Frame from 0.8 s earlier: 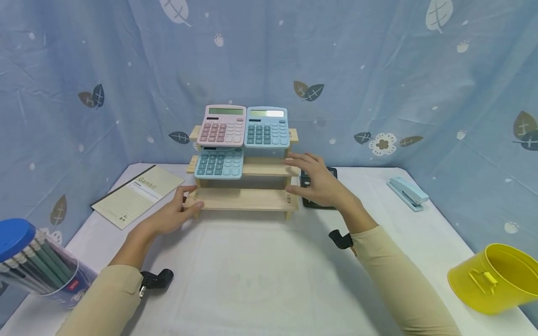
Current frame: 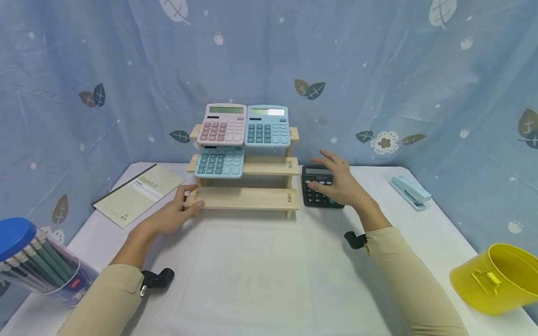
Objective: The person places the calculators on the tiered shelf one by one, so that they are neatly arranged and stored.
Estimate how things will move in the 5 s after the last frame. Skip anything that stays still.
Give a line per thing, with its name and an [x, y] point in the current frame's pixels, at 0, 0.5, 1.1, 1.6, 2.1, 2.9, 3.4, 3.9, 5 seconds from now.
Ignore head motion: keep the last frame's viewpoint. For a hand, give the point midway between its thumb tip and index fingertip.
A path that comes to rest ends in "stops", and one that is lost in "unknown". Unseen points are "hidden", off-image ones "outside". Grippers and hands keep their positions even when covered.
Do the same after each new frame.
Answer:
black calculator: [322, 187] [322, 187] [322, 187] [322, 186] [321, 185] [329, 174] [331, 174] [325, 173] [296, 177]
right hand: [312, 172] [315, 171] [312, 172] [312, 178] [318, 180] [332, 167] [334, 169] [327, 170] [293, 181]

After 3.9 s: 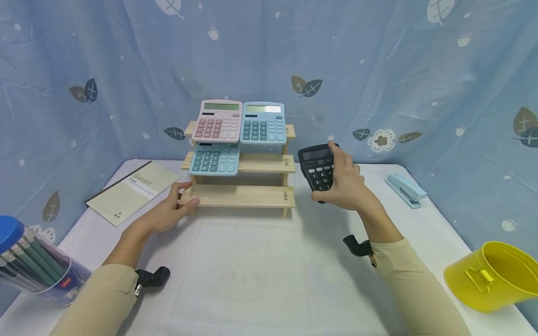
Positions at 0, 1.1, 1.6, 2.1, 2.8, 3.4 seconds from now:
black calculator: [321, 172] [291, 175] [280, 175] [269, 171] [260, 166] [259, 159]
right hand: [323, 168] [289, 180] [275, 182] [265, 175] [260, 172] [258, 165]

